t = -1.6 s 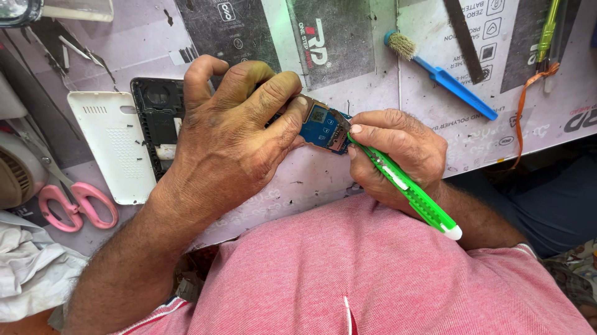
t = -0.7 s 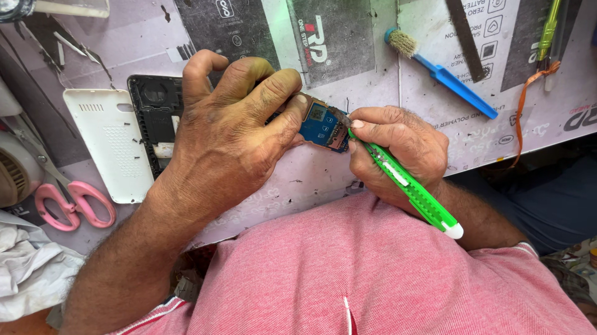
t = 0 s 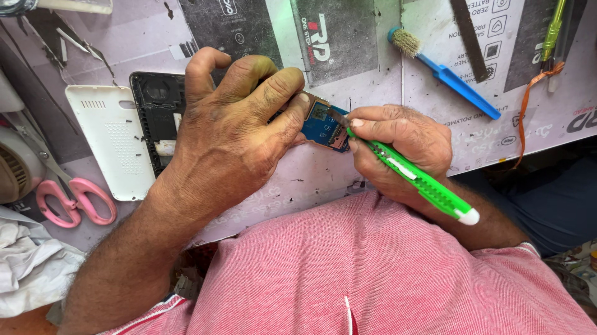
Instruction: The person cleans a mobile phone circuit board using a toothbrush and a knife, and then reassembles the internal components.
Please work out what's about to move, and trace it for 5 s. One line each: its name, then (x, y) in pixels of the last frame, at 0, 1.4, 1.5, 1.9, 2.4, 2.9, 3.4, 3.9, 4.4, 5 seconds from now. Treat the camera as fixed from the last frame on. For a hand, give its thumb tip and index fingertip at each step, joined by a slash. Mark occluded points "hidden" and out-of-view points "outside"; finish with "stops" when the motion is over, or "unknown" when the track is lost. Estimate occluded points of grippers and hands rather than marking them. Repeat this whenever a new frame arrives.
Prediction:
green utility knife: (410, 172) (399, 173) (396, 172) (405, 154) (367, 127) (388, 101) (412, 73) stops
blue phone circuit board with attached screen: (309, 115) (308, 118) (307, 118) (311, 123) (302, 109) (309, 105) (320, 79) (317, 75) (331, 107) (319, 210)
left hand: (302, 141)/(306, 104) (301, 143)/(303, 108) (301, 142)/(303, 107) (298, 149)/(308, 108) (293, 131)/(287, 107) (257, 216)/(236, 237) (320, 220)/(306, 228) (320, 211)/(307, 219) (314, 201)/(304, 200) (305, 212)/(302, 189)
right hand: (352, 132)/(360, 124) (344, 132)/(350, 124) (341, 136)/(346, 125) (368, 123)/(386, 117) (361, 123)/(357, 119) (337, 123)/(356, 92) (326, 103)/(343, 42) (328, 102)/(341, 36) (335, 102)/(339, 71) (333, 208)/(325, 186)

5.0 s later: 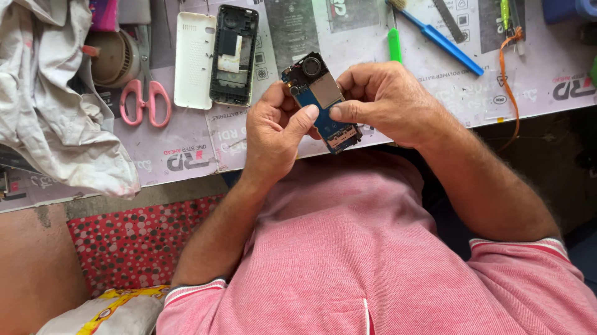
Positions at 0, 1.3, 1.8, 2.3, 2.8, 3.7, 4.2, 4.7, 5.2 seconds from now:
left hand: (313, 109)/(312, 94) (308, 114)/(301, 91) (313, 110)/(304, 86) (308, 107)/(305, 88) (306, 110)/(302, 86) (311, 120)/(304, 95) (312, 123)/(305, 95) (308, 115)/(305, 95) (306, 114)/(305, 94)
right hand: (334, 112)/(330, 102) (338, 104)/(331, 94) (344, 105)/(338, 89) (338, 99)/(331, 83) (337, 103)/(331, 90) (332, 105)/(323, 90) (331, 105)/(320, 95) (334, 104)/(331, 94) (334, 107)/(331, 95)

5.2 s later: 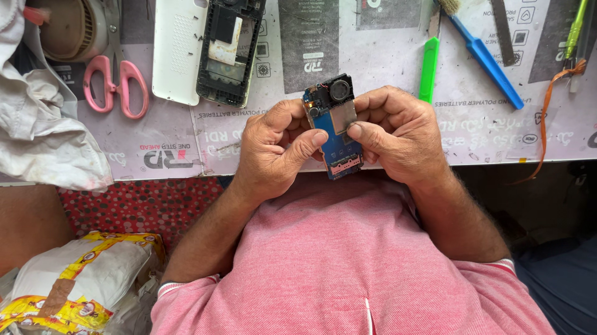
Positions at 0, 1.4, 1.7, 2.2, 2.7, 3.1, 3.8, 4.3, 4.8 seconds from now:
left hand: (321, 135)/(324, 108) (311, 119)/(319, 114) (313, 125)/(319, 113) (331, 149)/(324, 125) (332, 154)/(326, 124) (332, 152)/(326, 125) (321, 127)/(327, 122) (322, 125)/(328, 121) (320, 125)/(327, 116)
right hand: (354, 127)/(352, 109) (352, 134)/(355, 118) (353, 132)/(351, 115) (348, 123)/(337, 115) (348, 124)/(335, 117) (351, 123)/(338, 115) (355, 125)/(355, 118) stops

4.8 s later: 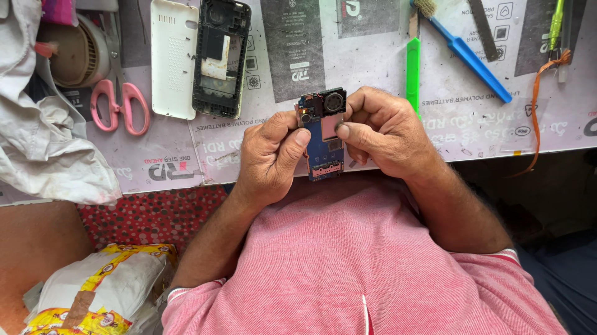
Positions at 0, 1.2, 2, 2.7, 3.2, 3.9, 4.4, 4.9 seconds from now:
blue phone circuit board with attached screen: (323, 134) (306, 117) (307, 117) (302, 121) (301, 120) (300, 119) (313, 123) (324, 120)
left hand: (304, 132)/(312, 122) (265, 113)/(322, 97) (268, 122)/(322, 97) (252, 114)/(317, 99) (258, 120)/(315, 102) (266, 121)/(312, 99) (313, 132)/(327, 108) (327, 136)/(337, 112)
right hand: (343, 128)/(344, 124) (322, 132)/(339, 68) (322, 131)/(338, 74) (318, 183)/(330, 183) (316, 192)/(320, 191) (309, 196)/(317, 184) (340, 123)/(353, 102) (345, 103)/(350, 99)

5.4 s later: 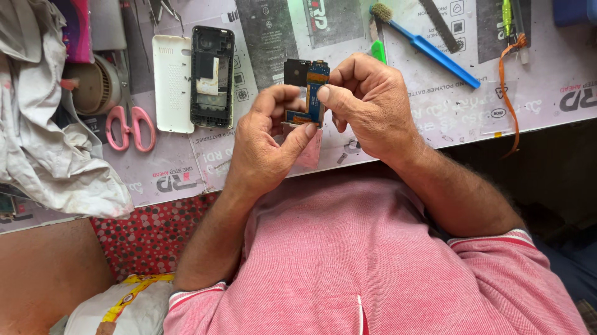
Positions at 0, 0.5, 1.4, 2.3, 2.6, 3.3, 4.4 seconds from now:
blue phone circuit board with attached screen: (307, 110) (306, 111) (303, 125) (312, 95) (311, 103) (317, 100) (316, 99)
left hand: (314, 128)/(297, 90) (312, 134)/(310, 73) (283, 134)/(328, 117) (334, 130)/(299, 67) (324, 123)/(304, 71) (295, 114)/(305, 90) (296, 111)/(303, 92)
right hand: (324, 90)/(330, 88) (320, 103)/(323, 92) (311, 112)/(320, 104) (325, 99)/(331, 74) (328, 91)/(329, 72) (334, 83)/(334, 67) (332, 81)/(331, 66)

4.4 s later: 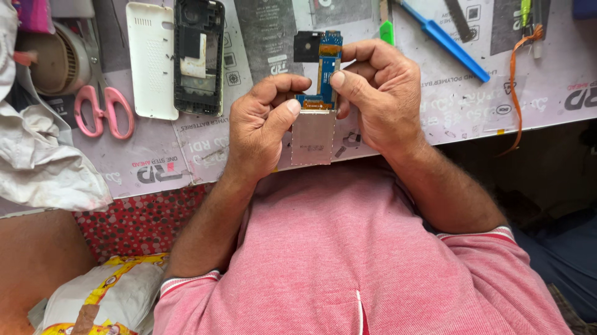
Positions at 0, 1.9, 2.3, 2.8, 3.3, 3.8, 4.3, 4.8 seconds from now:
blue phone circuit board with attached screen: (317, 93) (308, 112) (308, 111) (308, 109) (305, 109) (296, 104) (289, 105) (284, 106)
left hand: (295, 104)/(303, 83) (292, 94)/(286, 73) (296, 96)/(290, 72) (303, 103)/(299, 70) (309, 106)/(298, 68) (301, 99)/(289, 64) (298, 103)/(284, 65) (290, 99)/(277, 61)
right hand: (337, 74)/(335, 56) (327, 98)/(326, 80) (326, 98)/(327, 80) (327, 96)/(327, 78) (325, 96)/(327, 79) outside outside/(412, 320) outside/(403, 329)

